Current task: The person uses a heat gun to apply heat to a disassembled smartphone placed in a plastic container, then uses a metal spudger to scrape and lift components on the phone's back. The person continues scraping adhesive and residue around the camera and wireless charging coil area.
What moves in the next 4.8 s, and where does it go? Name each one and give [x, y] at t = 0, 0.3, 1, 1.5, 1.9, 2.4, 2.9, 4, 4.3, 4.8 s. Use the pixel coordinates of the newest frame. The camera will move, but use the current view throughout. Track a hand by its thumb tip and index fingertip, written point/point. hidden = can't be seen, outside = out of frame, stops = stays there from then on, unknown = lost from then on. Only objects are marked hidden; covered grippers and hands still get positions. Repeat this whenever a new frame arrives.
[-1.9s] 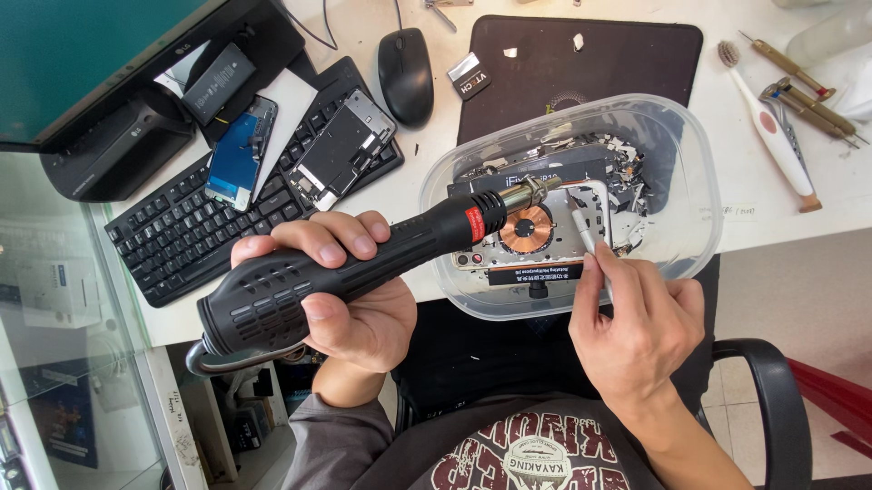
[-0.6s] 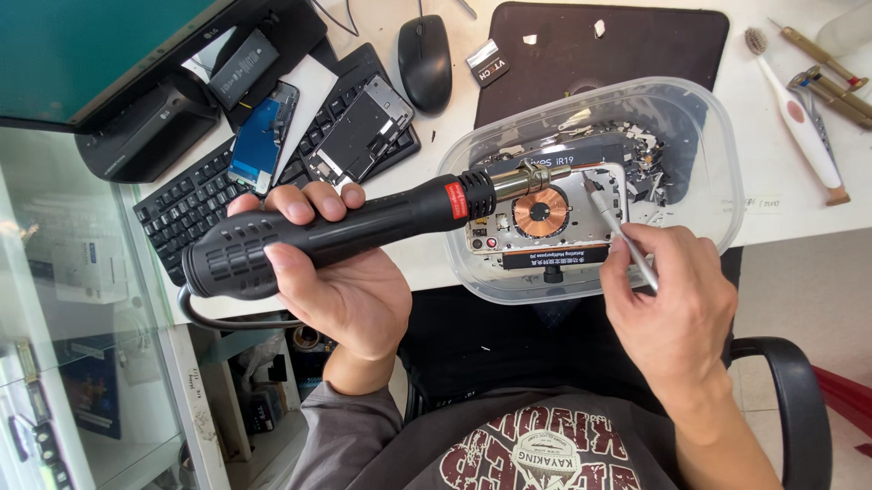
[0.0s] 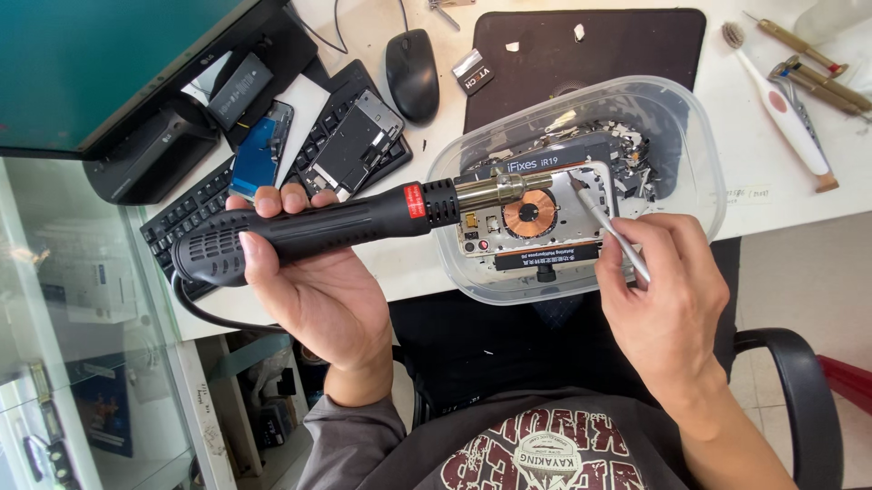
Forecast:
black heat gun: [352, 223] [360, 218] [371, 214] [370, 214] [372, 216] [370, 216] [371, 218] [319, 296] [308, 294] [396, 340]
metal spudger with gray handle: [608, 226] [597, 218] [588, 212] [589, 213] [586, 211] [585, 210] [582, 210] [784, 219] [747, 257] [655, 362]
left hand: [247, 238]/[248, 208] [270, 228]/[260, 195] [302, 225]/[275, 188] [300, 227]/[273, 189] [302, 228]/[274, 192] [300, 226]/[273, 190] [301, 230]/[272, 194] [213, 323]/[209, 287] [183, 361]/[190, 325] [275, 432]/[241, 376]
right hand: [608, 235]/[621, 222] [605, 238]/[612, 230] [599, 236]/[604, 224] [600, 233]/[608, 221] [596, 236]/[602, 224] [599, 236]/[605, 223] [593, 237]/[599, 221] [808, 244]/[794, 222] [756, 269]/[747, 260] [624, 378]/[604, 365]

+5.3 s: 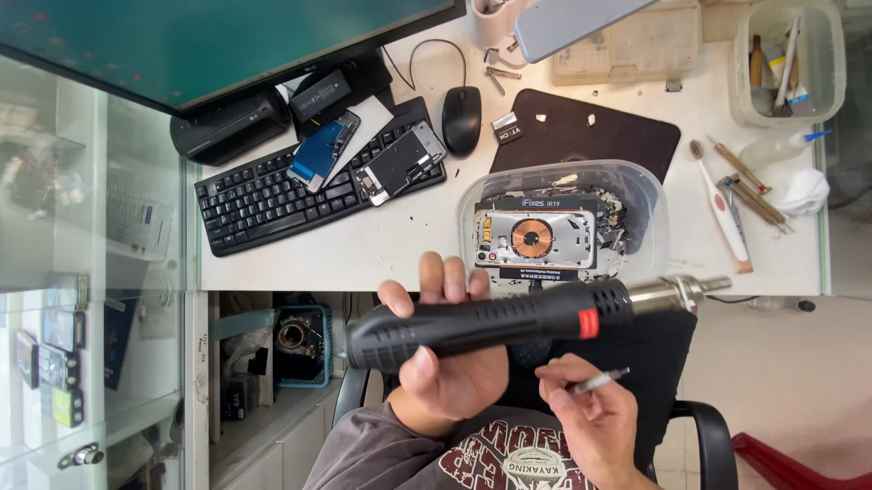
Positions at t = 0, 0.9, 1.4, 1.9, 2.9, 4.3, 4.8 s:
black heat gun: [518, 321] [595, 330] [562, 293] [561, 292] [555, 277] stops
metal spudger with gray handle: [593, 382] [604, 359] [590, 349] [592, 358] [537, 477] [706, 229] [684, 239]
left hand: [425, 359]/[403, 313] [559, 316]/[568, 316] [557, 267]/[563, 265] [550, 270]/[552, 277] [530, 466]/[539, 463] [470, 242]/[454, 205] [444, 261]/[439, 228]
right hand: [550, 395]/[541, 374] [586, 339]/[586, 337] [588, 337]/[580, 335] [590, 343]/[584, 339] [546, 485]/[534, 458] [685, 237]/[695, 235] [667, 249]/[669, 253]

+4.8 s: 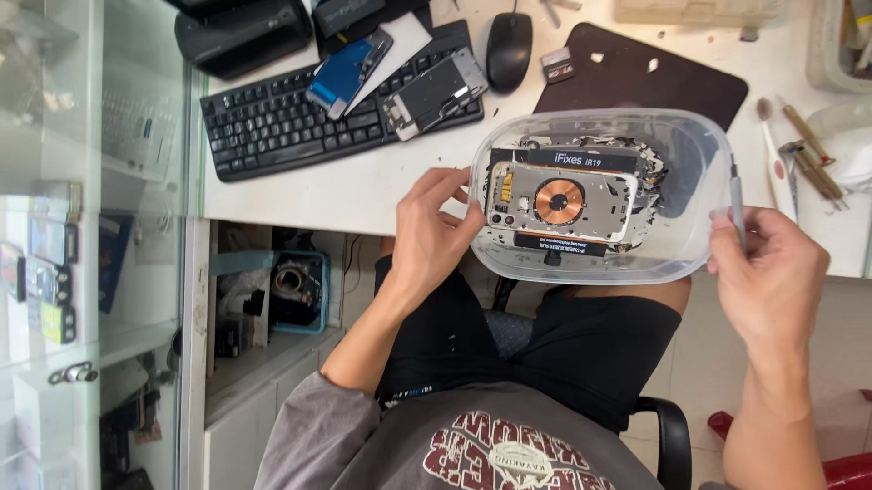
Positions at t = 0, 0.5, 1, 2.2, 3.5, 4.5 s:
metal spudger with gray handle: [737, 204] [708, 216] [690, 225] [814, 344] [815, 443] [771, 319]
clear plastic container with clamped phone: [599, 196] [580, 202] [579, 209] [582, 191] stops
left hand: [475, 199]/[474, 163] [513, 252]/[484, 158] [519, 260]/[581, 169] [556, 237]/[544, 227] [567, 204]/[543, 201] [514, 354]/[520, 293]
right hand: [716, 214]/[715, 220] [682, 225]/[697, 224] [673, 232]/[691, 218] [797, 343]/[795, 330] [791, 442]/[785, 434] [737, 322]/[753, 301]

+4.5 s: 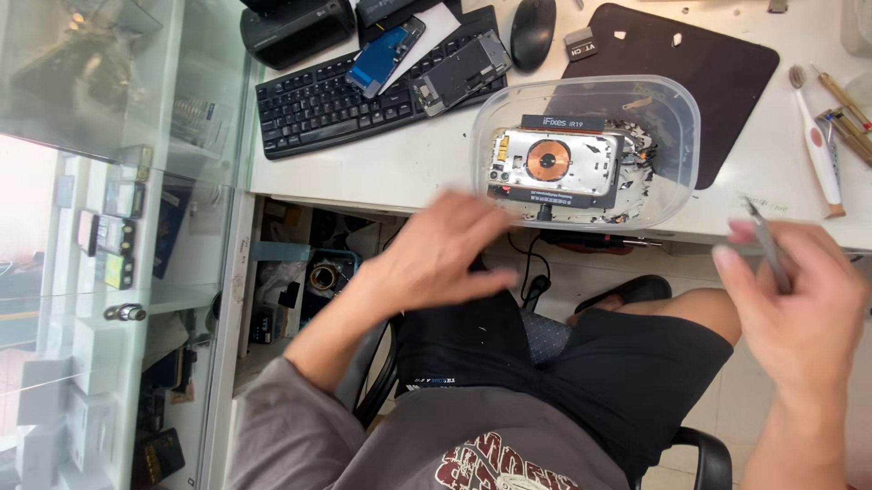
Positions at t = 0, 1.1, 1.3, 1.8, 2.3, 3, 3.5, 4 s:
metal spudger with gray handle: [768, 250] [702, 170] [700, 171] [700, 169] [697, 168] [685, 163] stops
left hand: [504, 287]/[511, 225] [543, 215]/[586, 104] [548, 218]/[589, 97] [547, 227]/[600, 93] [543, 220]/[593, 107] [540, 223]/[595, 106] [545, 219]/[592, 104] [547, 218]/[590, 103]
right hand: [732, 255]/[751, 235] [674, 167]/[694, 165] [674, 173]/[693, 165] [674, 170]/[694, 164] [672, 172]/[692, 166] [680, 170]/[685, 175] [677, 171]/[704, 158] [675, 173]/[708, 152]

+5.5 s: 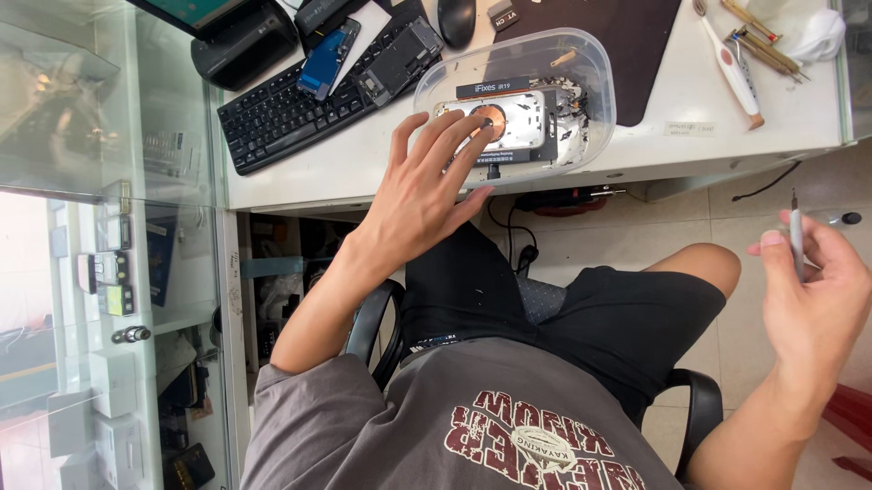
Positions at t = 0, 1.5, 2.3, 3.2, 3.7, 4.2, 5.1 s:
metal spudger with gray handle: [796, 240] [803, 280] hidden hidden hidden hidden hidden
left hand: [488, 192]/[488, 126] [530, 304]/[540, 269] [424, 183]/[389, 133] [420, 182]/[402, 141] [424, 144]/[425, 141] [423, 146]/[430, 146] [389, 154]/[381, 136]
right hand: [772, 235]/[786, 217] [780, 284]/[789, 270] unknown

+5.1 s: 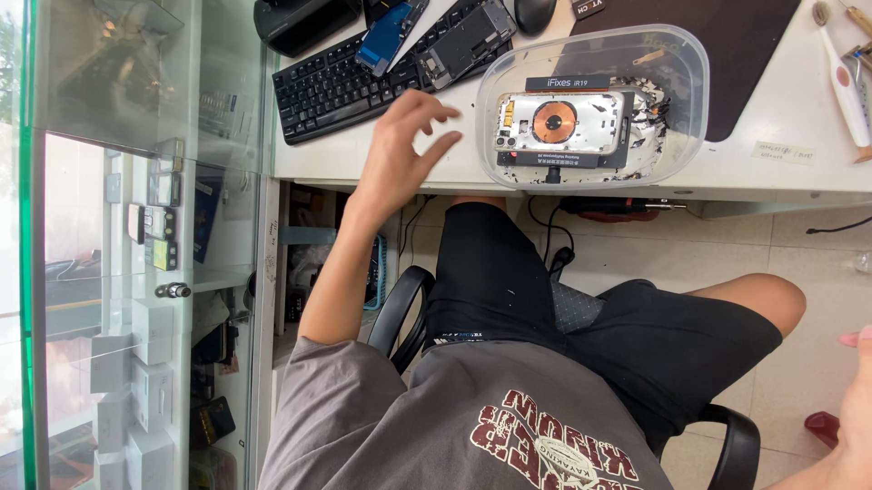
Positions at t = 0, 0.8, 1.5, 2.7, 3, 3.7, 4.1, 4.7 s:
metal spudger with gray handle: hidden outside [869, 332] [836, 306] [835, 312] [846, 327] [849, 331] [843, 326]
left hand: [456, 142]/[451, 122] [486, 160]/[475, 147] [472, 153]/[453, 155] [557, 167]/[596, 31] [560, 175]/[591, 49] [553, 141]/[587, 17] [557, 132]/[568, 74] [541, 167]/[530, 157]

